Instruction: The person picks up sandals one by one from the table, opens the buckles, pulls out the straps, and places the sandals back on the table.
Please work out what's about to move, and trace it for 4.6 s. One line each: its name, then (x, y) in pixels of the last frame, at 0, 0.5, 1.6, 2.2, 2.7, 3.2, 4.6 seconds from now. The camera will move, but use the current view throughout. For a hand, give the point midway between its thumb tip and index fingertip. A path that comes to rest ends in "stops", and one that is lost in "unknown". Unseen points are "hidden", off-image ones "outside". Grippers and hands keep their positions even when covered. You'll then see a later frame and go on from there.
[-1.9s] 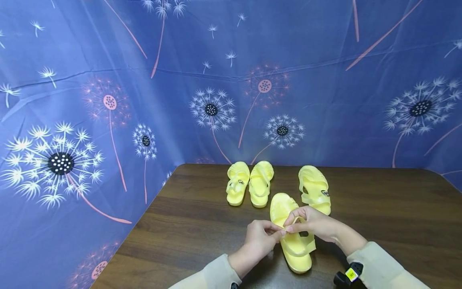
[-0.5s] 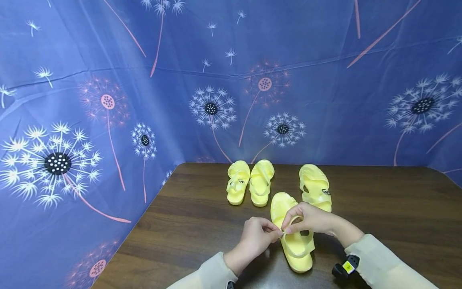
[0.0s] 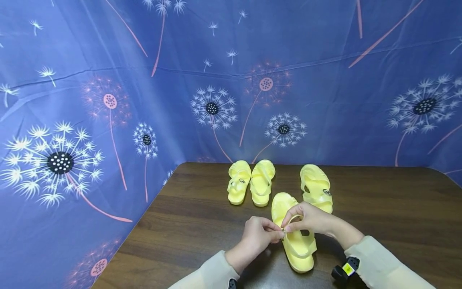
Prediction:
right hand: (290, 232) (291, 232) (292, 232) (293, 234) (296, 231) (297, 228) (300, 226)

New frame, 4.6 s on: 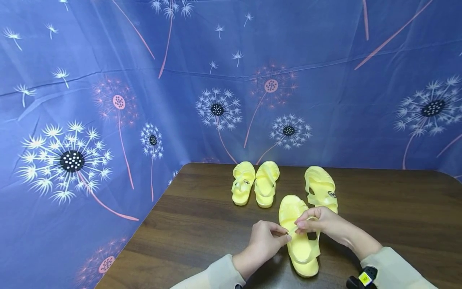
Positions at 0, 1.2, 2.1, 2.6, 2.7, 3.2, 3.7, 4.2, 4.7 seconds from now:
yellow sandal: (299, 236) (299, 236) (298, 235) (298, 235) (298, 236) (299, 235) (297, 235) (297, 235) (293, 228)
left hand: (295, 239) (295, 239) (293, 239) (295, 239) (295, 239) (292, 237) (292, 243) (298, 255) (294, 247)
right hand: (304, 227) (300, 232) (312, 215) (317, 201) (318, 200) (322, 202) (333, 234) (320, 254) (310, 247)

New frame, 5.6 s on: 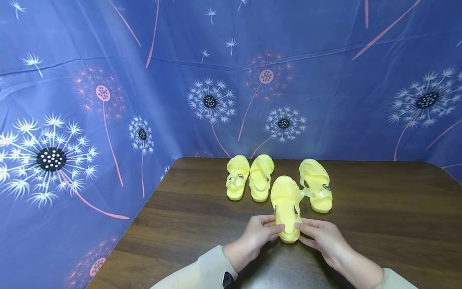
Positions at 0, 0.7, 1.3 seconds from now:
yellow sandal: (287, 209) (286, 198) (286, 190)
left hand: (286, 224) (286, 212) (287, 202)
right hand: (300, 225) (299, 212) (301, 202)

